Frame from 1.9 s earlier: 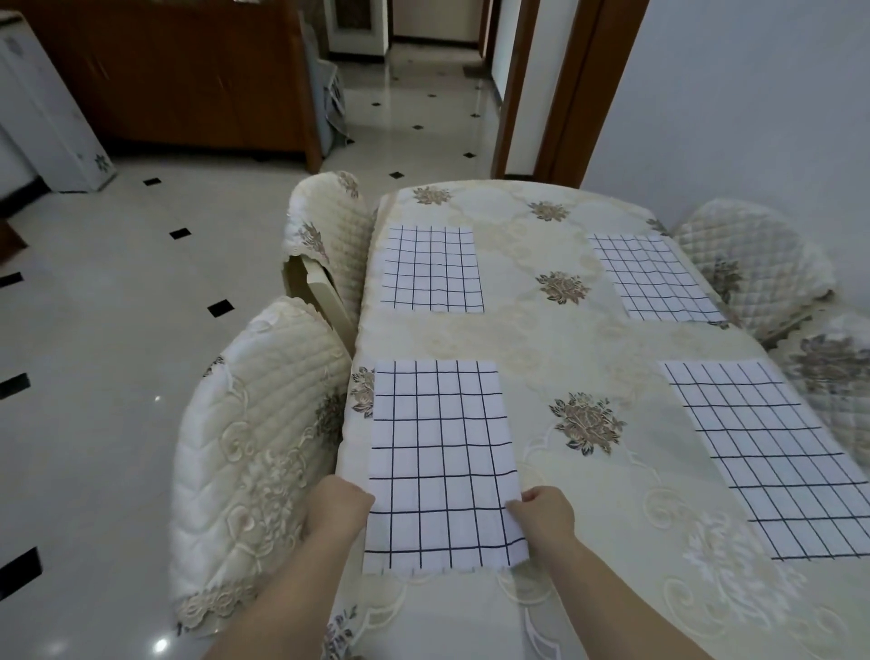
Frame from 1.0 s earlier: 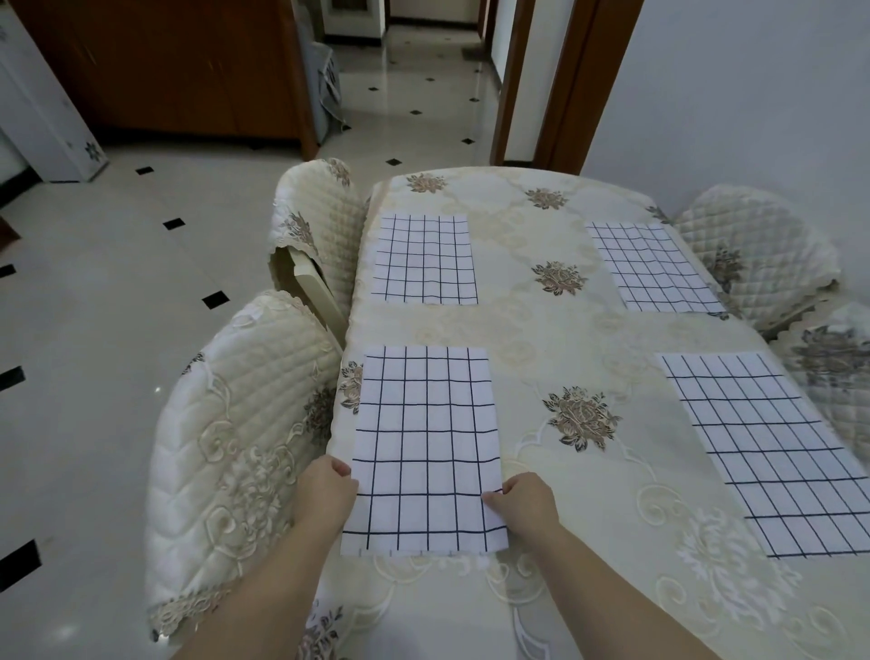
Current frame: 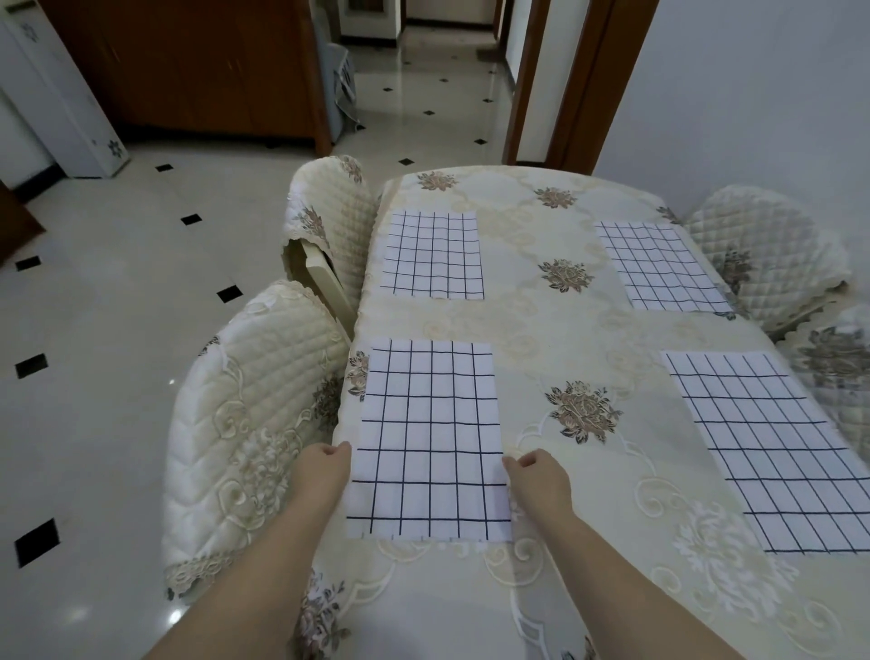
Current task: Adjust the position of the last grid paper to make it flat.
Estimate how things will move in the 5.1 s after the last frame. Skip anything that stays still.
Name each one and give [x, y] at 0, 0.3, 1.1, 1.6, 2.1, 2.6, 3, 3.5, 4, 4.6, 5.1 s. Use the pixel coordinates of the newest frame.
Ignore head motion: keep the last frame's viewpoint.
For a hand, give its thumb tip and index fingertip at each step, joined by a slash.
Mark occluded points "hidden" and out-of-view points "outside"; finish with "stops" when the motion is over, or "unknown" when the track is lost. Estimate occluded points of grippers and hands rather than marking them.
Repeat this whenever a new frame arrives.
left hand: [345, 441]/[347, 463] [302, 418]/[313, 435] outside outside outside [71, 253]/[83, 262] [157, 201]/[164, 210] [246, 160]/[249, 168] [353, 131]/[355, 137] [462, 128]/[459, 133] [468, 165]/[466, 173]
right hand: [507, 455]/[516, 469] [445, 418]/[443, 437] outside outside [36, 373]/[41, 380] [131, 257]/[131, 262] [203, 217]/[205, 224] [271, 178]/[270, 184] [365, 146]/[362, 152] [454, 143]/[452, 142] [424, 180]/[426, 181]

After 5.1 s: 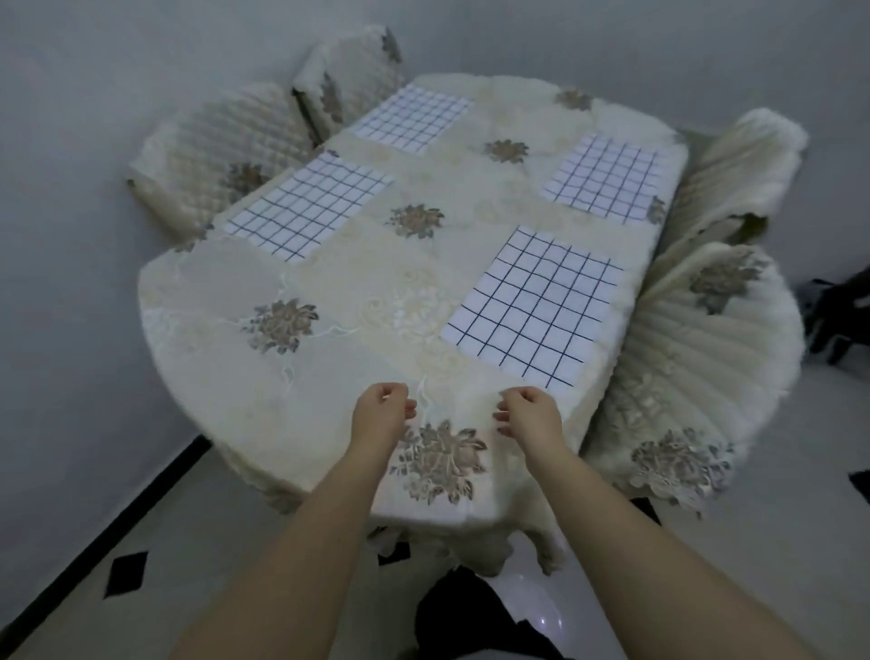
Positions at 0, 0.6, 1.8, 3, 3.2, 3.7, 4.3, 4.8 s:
left hand: [402, 386]/[406, 391] [458, 307]/[455, 309] [474, 329]/[472, 329] [504, 335]/[502, 317] [508, 341]/[505, 315] [547, 256]/[545, 245] [548, 265]/[550, 247] [528, 266]/[520, 242]
right hand: [507, 392]/[500, 398] [578, 362]/[576, 361] [586, 387]/[580, 386] [515, 328]/[536, 310] [538, 339]/[573, 323] [568, 272]/[582, 257] [556, 267]/[580, 253] [568, 284]/[594, 272]

